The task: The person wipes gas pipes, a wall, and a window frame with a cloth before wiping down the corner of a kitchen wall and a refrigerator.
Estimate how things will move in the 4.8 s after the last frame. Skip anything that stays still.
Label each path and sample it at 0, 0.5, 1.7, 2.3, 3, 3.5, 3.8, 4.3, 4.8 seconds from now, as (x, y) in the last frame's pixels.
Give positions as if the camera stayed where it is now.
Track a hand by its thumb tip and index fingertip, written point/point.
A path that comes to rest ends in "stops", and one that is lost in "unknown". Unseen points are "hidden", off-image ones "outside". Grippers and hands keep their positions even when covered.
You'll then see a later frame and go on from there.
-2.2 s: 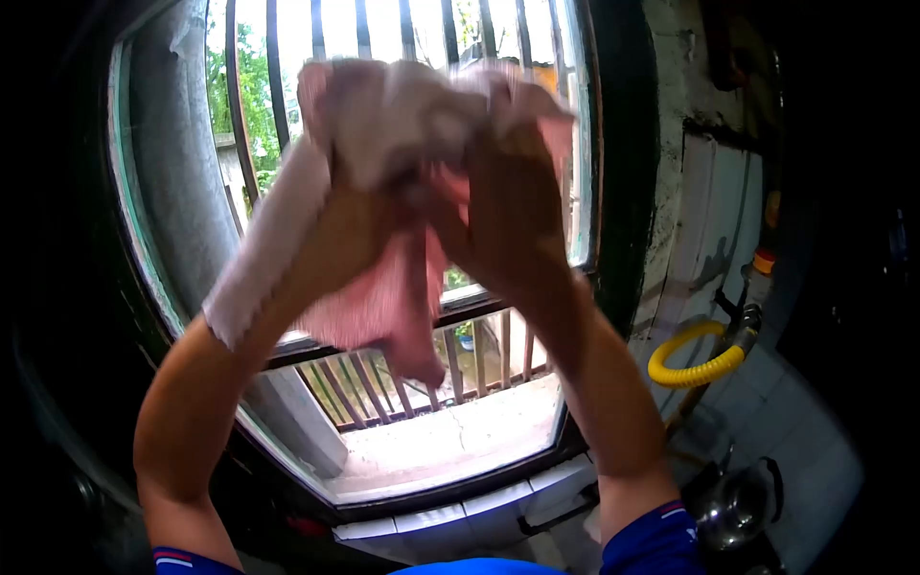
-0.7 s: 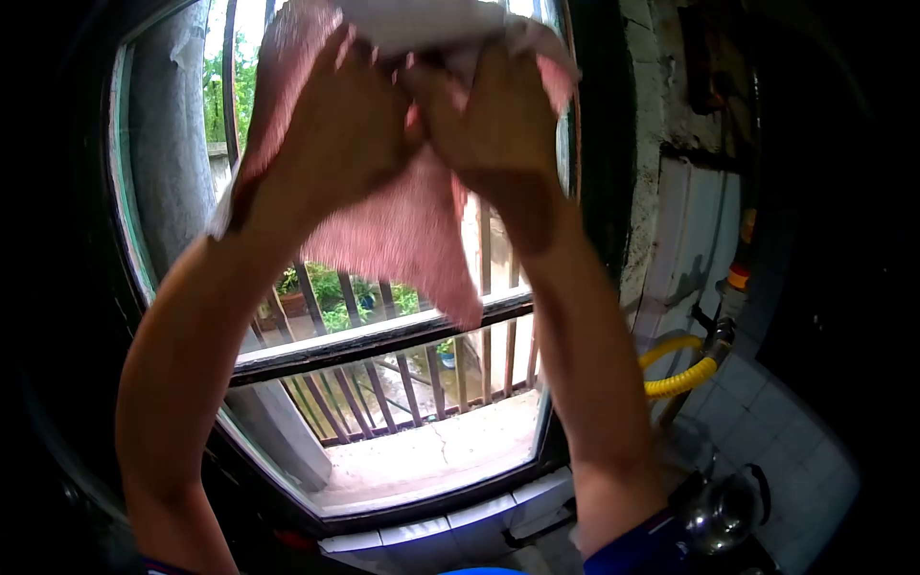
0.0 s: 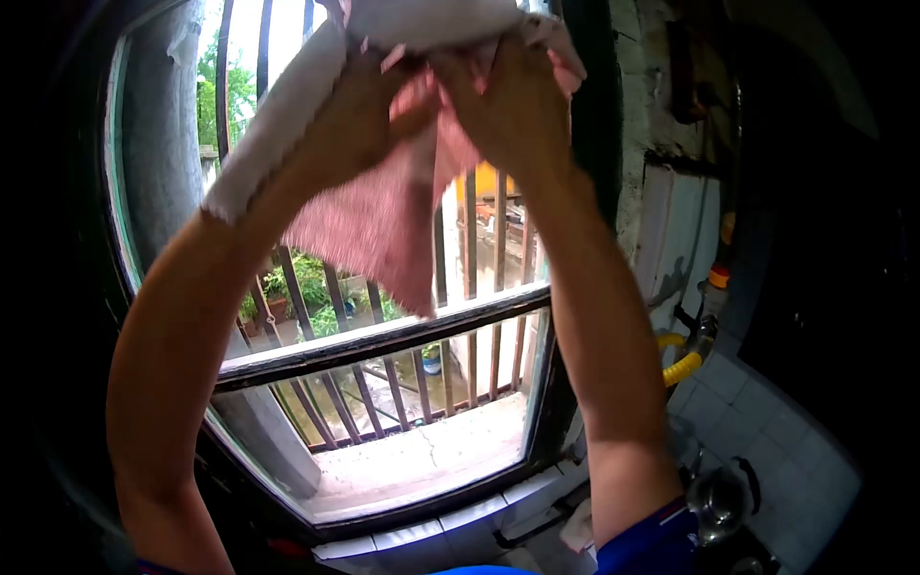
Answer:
pink cleaning cloth: (405, 151) (335, 141) (229, 183) (183, 219) (375, 146) (264, 266) (240, 301) (458, 261) (489, 262)
left hand: (433, 107)/(427, 58) (333, 104)/(332, 36) (252, 81)/(252, 46) (191, 115)/(171, 64) (413, 170)/(427, 103) (297, 300)/(282, 225) (262, 343)/(244, 267) (456, 288)/(467, 255) (472, 280)/(504, 239)
right hand: (421, 91)/(499, 37) (349, 100)/(422, 22) (224, 101)/(252, 54) (139, 160)/(179, 77) (386, 193)/(409, 141) (284, 303)/(303, 251) (260, 369)/(246, 325) (447, 300)/(465, 277) (439, 314)/(486, 270)

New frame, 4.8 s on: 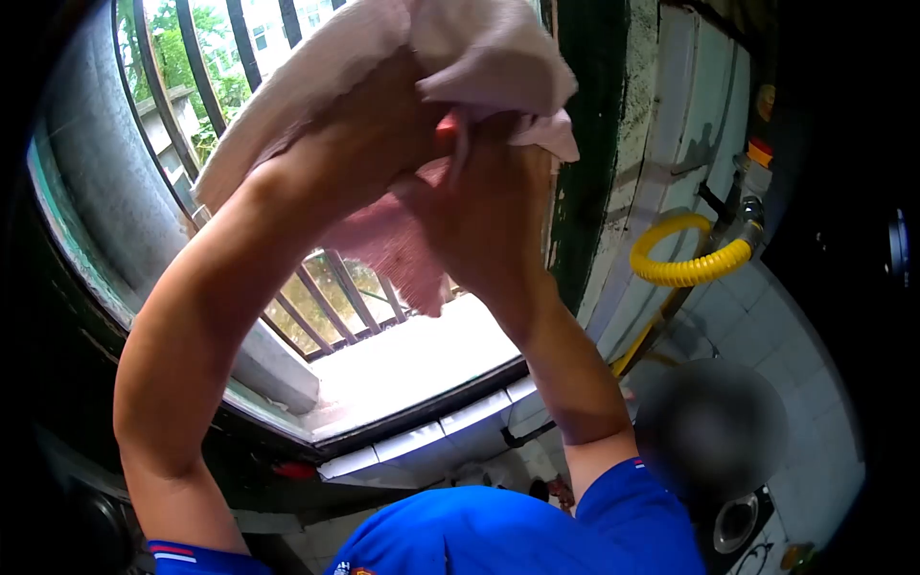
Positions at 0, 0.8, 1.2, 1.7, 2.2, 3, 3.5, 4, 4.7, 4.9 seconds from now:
pink cleaning cloth: (446, 101) (371, 76) (289, 141) (170, 213) (162, 293) (227, 371) (321, 319) (316, 324) (237, 369) (254, 363)
left hand: (429, 129)/(467, 70) (425, 46)/outside (280, 119)/(278, 68) (174, 199)/(157, 176) (130, 243)/(121, 218) (257, 369)/(242, 344) (351, 341)/(338, 301) (355, 327)/(323, 288) (267, 356)/(245, 322) (305, 348)/(273, 311)
right hand: (376, 176)/(444, 112) (339, 110)/(397, 25) (290, 203)/(307, 116) (135, 205)/(125, 161) (122, 250)/(100, 232) (253, 398)/(221, 347) (336, 329)/(358, 265) (319, 335)/(331, 266) (247, 394)/(228, 340) (267, 396)/(253, 332)

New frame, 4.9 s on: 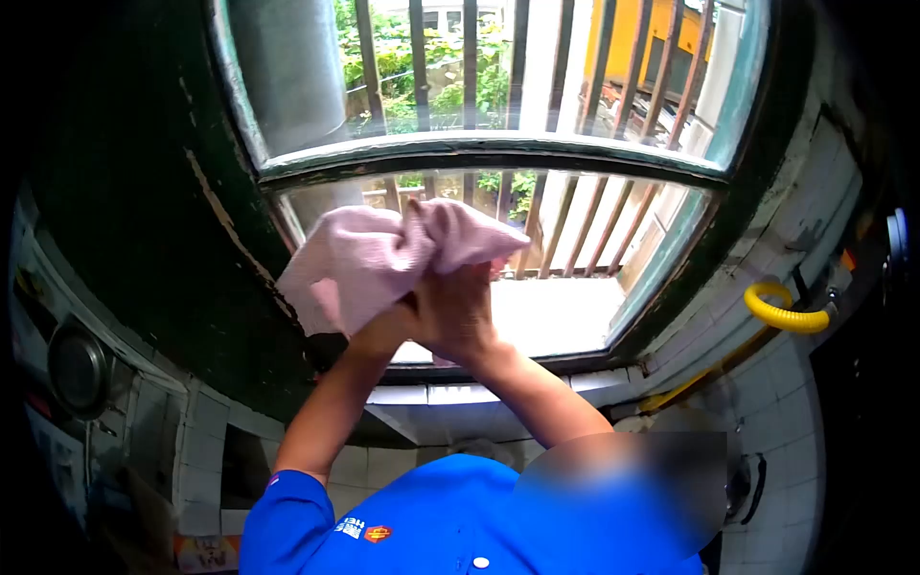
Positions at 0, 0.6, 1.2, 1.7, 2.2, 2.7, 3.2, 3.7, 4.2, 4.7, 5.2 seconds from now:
pink cleaning cloth: (388, 259) (566, 246) (467, 278) (532, 296) (420, 323) (542, 339) (403, 341) (542, 343) (563, 293) (547, 324) (549, 339)
left hand: (447, 263)/(431, 216) (559, 280)/(562, 246) (506, 282)/(509, 249) (511, 315)/(513, 280) (445, 318)/(453, 296) (555, 339)/(570, 311) (420, 344)/(426, 318) (558, 357)/(569, 330) (580, 312)/(585, 271) (558, 345)/(559, 321) (587, 352)/(602, 325)
right hand: (387, 296)/(408, 226) (553, 268)/(605, 225) (461, 304)/(492, 248) (491, 322)/(527, 275) (419, 350)/(432, 306) (536, 362)/(552, 341) (397, 376)/(401, 331) (538, 364)/(547, 344) (549, 326)/(562, 287) (548, 362)/(558, 336) (554, 362)/(572, 334)

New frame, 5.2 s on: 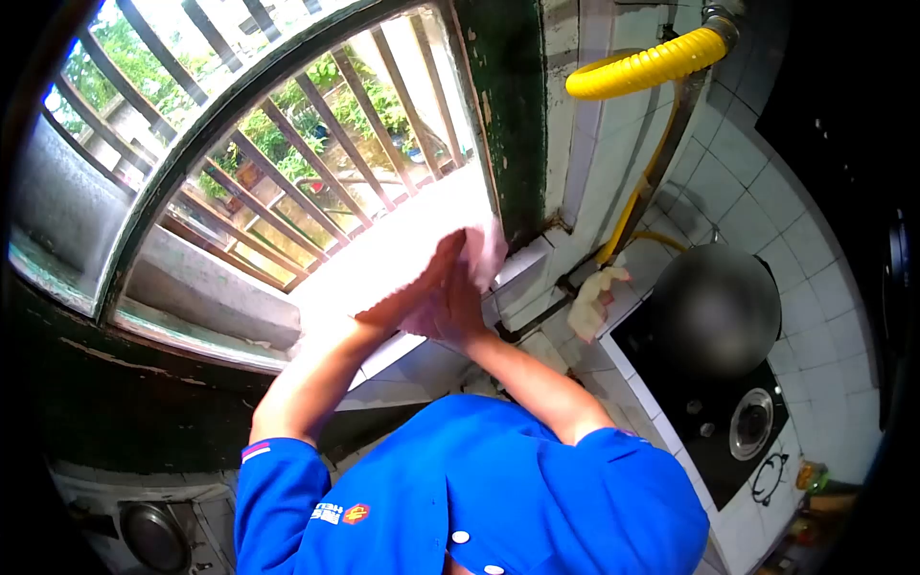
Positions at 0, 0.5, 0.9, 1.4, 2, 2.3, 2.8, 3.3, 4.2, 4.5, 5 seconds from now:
pink cleaning cloth: (410, 263) (402, 259) (413, 245) (397, 277) (293, 184) (196, 275) (186, 313) (291, 346) (302, 375) (321, 366) (343, 347)
left hand: (457, 253)/(459, 215) (451, 225)/(458, 198) (463, 219)/(466, 192) (436, 254)/(440, 219) (311, 166)/(294, 128) (160, 276)/(174, 236) (221, 313)/(177, 299) (321, 342)/(297, 324) (321, 378)/(309, 367) (335, 357)/(333, 345) (359, 339)/(355, 327)
right hand: (426, 284)/(441, 241) (420, 288)/(443, 243) (431, 261)/(447, 234) (409, 294)/(437, 244) (299, 235)/(321, 161) (213, 345)/(194, 268) (212, 360)/(181, 318) (319, 378)/(290, 344) (325, 374)/(317, 369) (345, 350)/(326, 345) (363, 333)/(358, 322)

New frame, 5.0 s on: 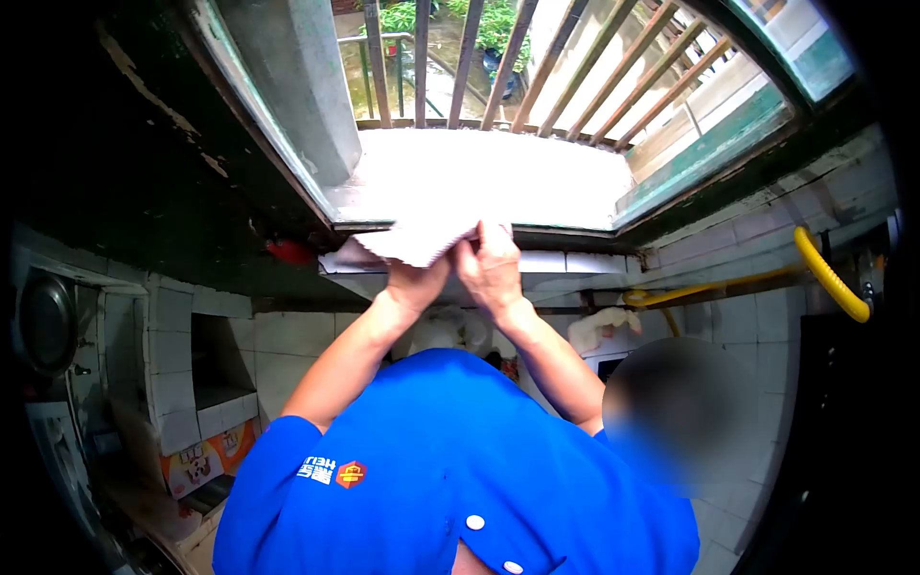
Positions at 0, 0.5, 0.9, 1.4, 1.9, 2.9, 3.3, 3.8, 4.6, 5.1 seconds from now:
pink cleaning cloth: (424, 233) (460, 229) (478, 219) (543, 224) (535, 218) (472, 214) (484, 213) (487, 203) (486, 214) (518, 185)
left hand: (445, 236)/(449, 221) (469, 241)/(486, 223) (485, 236)/(494, 209) (515, 229)/(517, 217) (466, 248)/(473, 233) (397, 284)/(407, 284) (414, 293)/(424, 295) (389, 284)/(395, 291) (433, 288)/(447, 289) (419, 292)/(434, 296)
right hand: (463, 237)/(466, 222) (469, 240)/(484, 212) (480, 233)/(521, 203) (561, 221)/(595, 210) (513, 204)/(592, 194) (450, 183)/(485, 185) (512, 196)/(536, 201) (497, 182)/(547, 197) (458, 175)/(524, 177) (515, 156)/(592, 154)

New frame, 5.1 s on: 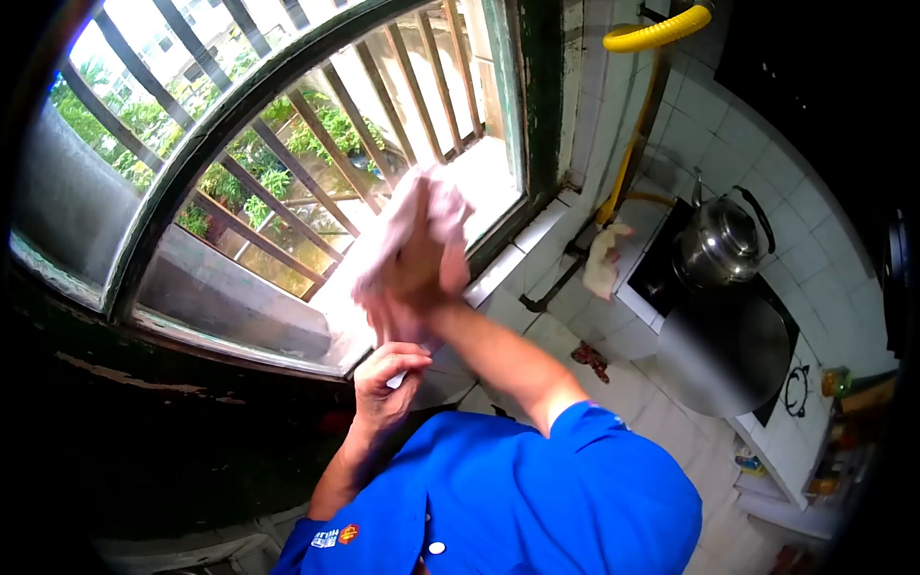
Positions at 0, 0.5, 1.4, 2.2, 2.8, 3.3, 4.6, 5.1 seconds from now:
pink cleaning cloth: (410, 244) (419, 209) (343, 195) (301, 322) (411, 315) (367, 346) (440, 249) (408, 297)
left hand: (419, 369)/(427, 362) (431, 363)/(441, 357) (413, 386)/(414, 381) (395, 410)/(396, 405) (395, 418)/(398, 412) (398, 408)/(400, 404) (474, 350)/(483, 343) (430, 375)/(435, 370)
right hand: (390, 230)/(430, 175) (395, 201)/(431, 140) (315, 182)/(334, 127) (289, 359)/(265, 345) (406, 252)/(430, 235) (346, 285)/(367, 254) (395, 255)/(383, 246) (398, 274)/(437, 242)

